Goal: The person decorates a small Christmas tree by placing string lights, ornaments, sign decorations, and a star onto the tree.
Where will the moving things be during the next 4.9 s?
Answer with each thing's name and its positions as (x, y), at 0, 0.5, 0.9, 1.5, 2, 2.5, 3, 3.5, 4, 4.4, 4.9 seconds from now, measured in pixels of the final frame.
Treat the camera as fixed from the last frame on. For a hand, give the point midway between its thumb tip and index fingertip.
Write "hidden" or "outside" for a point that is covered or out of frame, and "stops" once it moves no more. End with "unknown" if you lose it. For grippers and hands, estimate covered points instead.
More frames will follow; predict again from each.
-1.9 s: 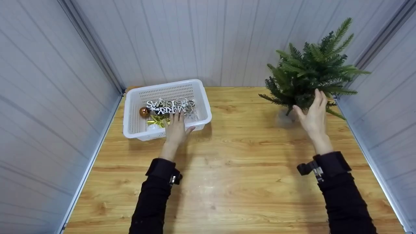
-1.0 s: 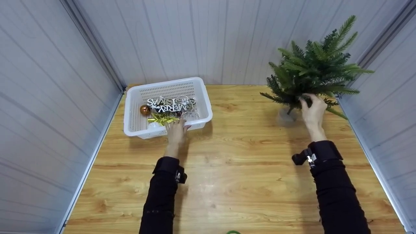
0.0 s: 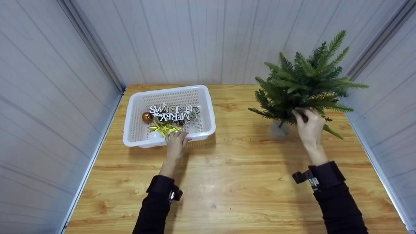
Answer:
small Christmas tree: (301, 88) (290, 88) (280, 92) (266, 80) (265, 80) (267, 80) (266, 77) (266, 78) (268, 79) (259, 80) (245, 81)
left hand: (188, 134) (186, 135) (187, 137) (188, 136) (188, 137) (188, 137) (190, 136) (212, 107) (227, 104) (220, 100) (206, 100)
right hand: (293, 108) (284, 110) (276, 114) (262, 101) (262, 103) (262, 102) (266, 102) (303, 97) (292, 105) (285, 105) (276, 114)

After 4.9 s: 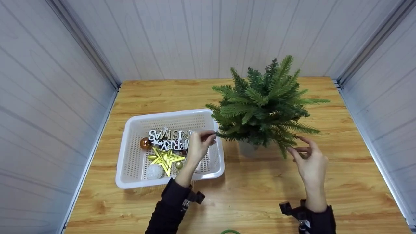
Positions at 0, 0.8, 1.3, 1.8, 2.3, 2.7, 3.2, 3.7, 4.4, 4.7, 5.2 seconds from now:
string lights with battery box: (197, 158) (197, 158) (197, 158) (197, 155) (198, 147) (181, 125) (183, 128) (198, 143) (204, 137) (216, 138) (217, 142)
Merry Christmas sign: (174, 140) (174, 140) (174, 140) (174, 140) (170, 141) (185, 133) (191, 133) (189, 140) (187, 149) (183, 150) (187, 142)
left hand: (214, 133) (194, 137) (200, 156) (194, 155) (193, 149) (176, 128) (178, 130) (193, 147) (158, 134) (147, 127) (145, 127)
right hand: (295, 144) (320, 145) (282, 162) (276, 169) (276, 169) (264, 167) (212, 152) (187, 135) (210, 128) (237, 126) (232, 137)

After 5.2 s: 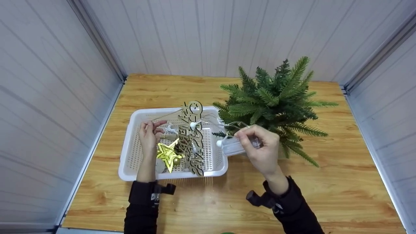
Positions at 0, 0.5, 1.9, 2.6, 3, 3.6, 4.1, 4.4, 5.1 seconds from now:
string lights with battery box: (221, 140) (235, 155) (274, 135) (279, 150) (276, 157) (294, 174) (324, 193) (324, 197) (271, 164)
Merry Christmas sign: (192, 138) (181, 143) (194, 147) stops
left hand: (150, 121) (150, 120) (177, 136) (182, 158) (245, 169) (264, 155) (277, 173) (279, 198) (213, 182)
right hand: (237, 135) (249, 143) (329, 130) (320, 131) (305, 134) (303, 147) (338, 174) (369, 195) (335, 145)

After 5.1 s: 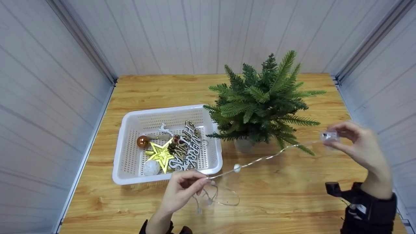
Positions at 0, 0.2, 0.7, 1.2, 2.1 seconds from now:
string lights with battery box: (263, 159) (263, 160) (242, 160) (234, 184) (201, 171)
left hand: (206, 180) (210, 186) (195, 181) (201, 214) (169, 131)
right hand: (326, 136) (317, 125) (294, 120) (288, 121) (291, 127)

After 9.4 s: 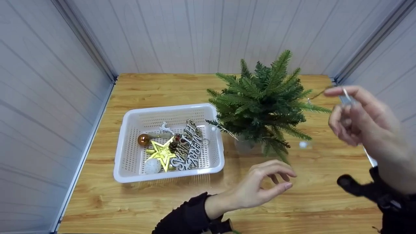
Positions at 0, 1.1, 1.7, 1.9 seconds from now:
string lights with battery box: (309, 102) (267, 149) (251, 125) (250, 122)
left hand: (291, 179) (194, 175) (178, 122) (182, 91)
right hand: (335, 100) (253, 165) (264, 178) (284, 162)

